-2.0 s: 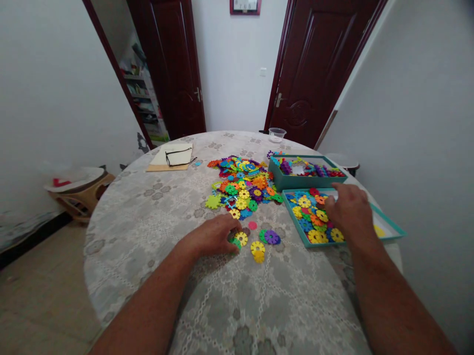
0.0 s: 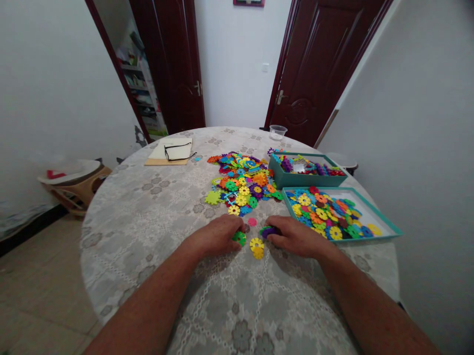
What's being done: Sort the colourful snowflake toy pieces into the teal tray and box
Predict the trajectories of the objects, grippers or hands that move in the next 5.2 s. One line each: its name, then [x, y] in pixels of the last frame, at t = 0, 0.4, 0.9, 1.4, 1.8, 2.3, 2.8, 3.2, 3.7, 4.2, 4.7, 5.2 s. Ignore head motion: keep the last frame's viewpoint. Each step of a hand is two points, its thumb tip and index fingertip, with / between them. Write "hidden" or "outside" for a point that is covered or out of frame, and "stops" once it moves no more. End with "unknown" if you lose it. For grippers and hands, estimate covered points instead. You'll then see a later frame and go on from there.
green and yellow snowflake pieces: [239, 238] [240, 238] [242, 237] [243, 229] [249, 228] hidden hidden hidden hidden hidden hidden hidden
purple and green snowflake pieces: [267, 233] [260, 244] [261, 244] [262, 229] [261, 225] [321, 192] hidden hidden hidden hidden hidden hidden
yellow snowflake pieces: [257, 248] [257, 248] [255, 251] [254, 233] hidden hidden hidden hidden hidden hidden hidden hidden
small dark blue snowflake piece: hidden hidden hidden hidden hidden [292, 245] [291, 245] [289, 247] [283, 255] [253, 226] [254, 220] [251, 219]
left hand: [236, 247]/[245, 233] [236, 247]/[245, 235] [238, 244]/[246, 240] [243, 237]/[245, 229] [250, 239]/[252, 225] [248, 227]/[251, 220] [245, 226]/[247, 222] [247, 229]/[246, 226] [245, 230]/[246, 228] [239, 222]/[242, 223] [238, 222]/[242, 222] [245, 221]/[247, 219]
right hand: [272, 237]/[272, 238] [266, 252]/[253, 239] [264, 254]/[259, 244] [262, 237]/[261, 234] [257, 236]/[257, 229] [316, 197]/[318, 192] [301, 246]/[292, 243] [300, 246]/[290, 246] [288, 263]/[284, 256] [257, 228]/[250, 225] [253, 224]/[255, 220] [249, 225]/[244, 219]

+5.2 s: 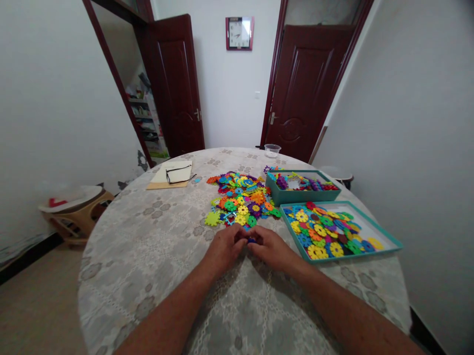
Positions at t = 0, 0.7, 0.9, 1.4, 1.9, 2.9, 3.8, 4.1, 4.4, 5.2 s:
lime green gear piece: [213, 219] [213, 219] [213, 219] [215, 218] [222, 222] [235, 231] [227, 221] [227, 221] [229, 222] [233, 224]
purple and grey lattice pieces: hidden hidden hidden hidden hidden [251, 244] [250, 245] [249, 247] [250, 246] [257, 234]
left hand: [245, 242]/[248, 240] [232, 222]/[233, 222] [232, 223]/[233, 217] [223, 219]/[217, 206] [228, 225]/[219, 211] [238, 236]/[240, 225] [234, 224]/[231, 213] [235, 224]/[229, 211] [236, 229]/[232, 208] [237, 226]/[237, 211]
right hand: [250, 246]/[244, 240] [321, 210]/[319, 205] [297, 212]/[292, 209] [254, 226]/[261, 208] [253, 210]/[261, 205] [264, 242]/[260, 242] [258, 244]/[253, 240] [258, 256]/[249, 239] [257, 253]/[250, 240] [263, 233]/[264, 231]

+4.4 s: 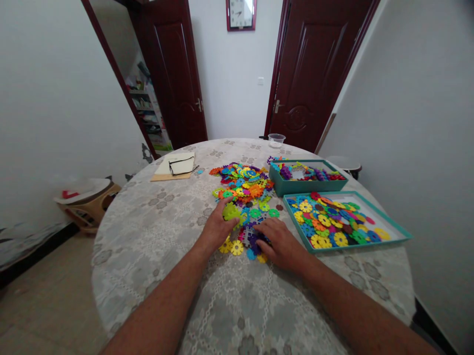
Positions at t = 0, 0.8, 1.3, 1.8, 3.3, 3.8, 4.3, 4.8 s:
lime green gear piece: [231, 212] [235, 214] [246, 224] [249, 222] [260, 222] [268, 218] [266, 220] [259, 233]
purple and grey lattice pieces: [252, 235] [258, 224] [256, 230] [260, 228] [265, 230] [273, 227] [272, 228] [265, 240]
left hand: [238, 219]/[234, 199] [239, 216]/[239, 201] [250, 233]/[259, 218] [249, 228]/[254, 213] [243, 221]/[243, 226] [247, 241]/[249, 226] [246, 240]/[246, 231] [254, 241]/[266, 222]
right hand: [259, 242]/[252, 230] [264, 223]/[266, 221] [261, 227]/[259, 221] [263, 228]/[262, 222] [266, 231]/[261, 218] [274, 222]/[271, 213] [271, 228]/[267, 219] [266, 239]/[257, 228]

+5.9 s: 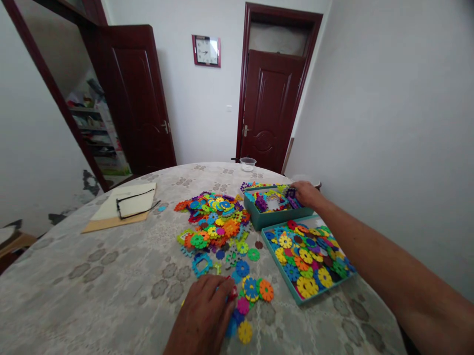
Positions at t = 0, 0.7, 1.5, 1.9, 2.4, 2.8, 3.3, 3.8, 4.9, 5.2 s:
purple and grey lattice pieces: [293, 195] [293, 205] [293, 205] [293, 205] [293, 205] [293, 205] hidden hidden hidden hidden
green and orange snowflake pieces: [261, 289] [257, 294] [257, 289] [262, 295] [261, 302] [267, 288] hidden hidden hidden hidden
red square lattice piece: hidden [231, 292] [231, 292] [231, 292] [231, 292] [231, 292] [231, 292] [231, 290] [233, 292] [247, 298]
left hand: [230, 299]/[240, 287] [210, 289]/[218, 272] [216, 305]/[225, 292] [220, 307]/[228, 295] [228, 302]/[228, 296] [223, 301]/[231, 294] [218, 287]/[214, 290] [238, 310]/[234, 301] [222, 294]/[232, 275] [226, 293]/[231, 272]
right hand: [298, 191]/[290, 188] [267, 296]/[256, 296] [263, 275]/[251, 266] [260, 275]/[252, 265] [252, 282]/[250, 277] [264, 266]/[261, 259] [321, 233]/[315, 221] [245, 304]/[234, 298] [254, 291]/[246, 283] [250, 294]/[245, 292]

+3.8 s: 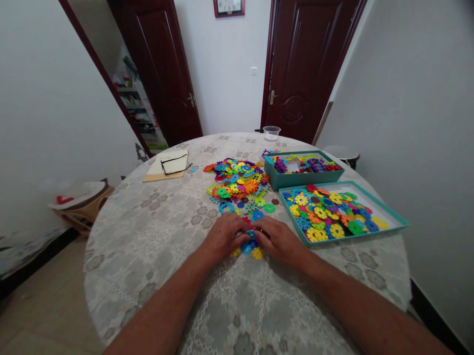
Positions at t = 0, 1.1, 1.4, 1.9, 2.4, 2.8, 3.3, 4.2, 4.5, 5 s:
red square lattice piece: [245, 225] [247, 226] [258, 230] [261, 224] [261, 226] [260, 226] [263, 217] [263, 231] [269, 226] hidden
lime green square frame piece: hidden hidden hidden [232, 225] [237, 223] [236, 223] [241, 214] [255, 236] [261, 237] [267, 225]
left hand: [251, 239]/[248, 233] [239, 227]/[247, 216] [241, 225]/[246, 212] [232, 230]/[228, 221] [232, 233]/[234, 227] [232, 231]/[234, 227] [239, 221]/[240, 225] [246, 221]/[244, 222] [246, 217]/[250, 207] [246, 211]/[244, 213]
right hand: [256, 234]/[247, 230] [264, 228]/[258, 223] [260, 229]/[257, 228] [264, 223]/[264, 228] [263, 224]/[264, 229] [264, 224]/[264, 229] [266, 218]/[264, 221] [261, 238]/[260, 239] [262, 234]/[254, 224] [267, 222]/[261, 214]

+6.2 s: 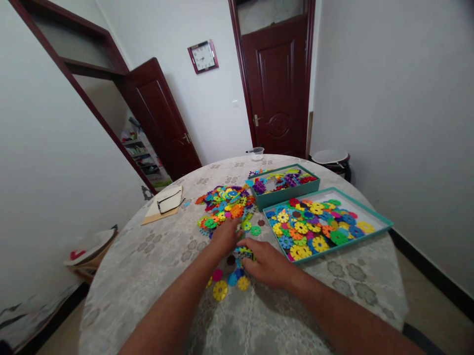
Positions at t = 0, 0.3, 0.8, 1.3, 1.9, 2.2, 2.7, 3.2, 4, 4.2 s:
lime green square frame piece: [245, 254] [243, 255] [244, 254] [245, 250] [240, 253] [238, 256] [285, 183] hidden hidden hidden
left hand: [240, 231]/[242, 222] [242, 228]/[243, 220] [240, 232]/[242, 226] [231, 250]/[242, 238] [231, 250]/[235, 257] [222, 248]/[235, 251] [213, 252]/[218, 248] [213, 251]/[217, 250] stops
right hand: [245, 261]/[234, 248] [244, 261]/[234, 248] [244, 260]/[233, 246] [246, 256]/[237, 239] [240, 260]/[238, 252] [240, 263]/[236, 253] [279, 183]/[283, 176] [295, 161]/[299, 158] [272, 296]/[249, 290] [267, 297]/[251, 294]

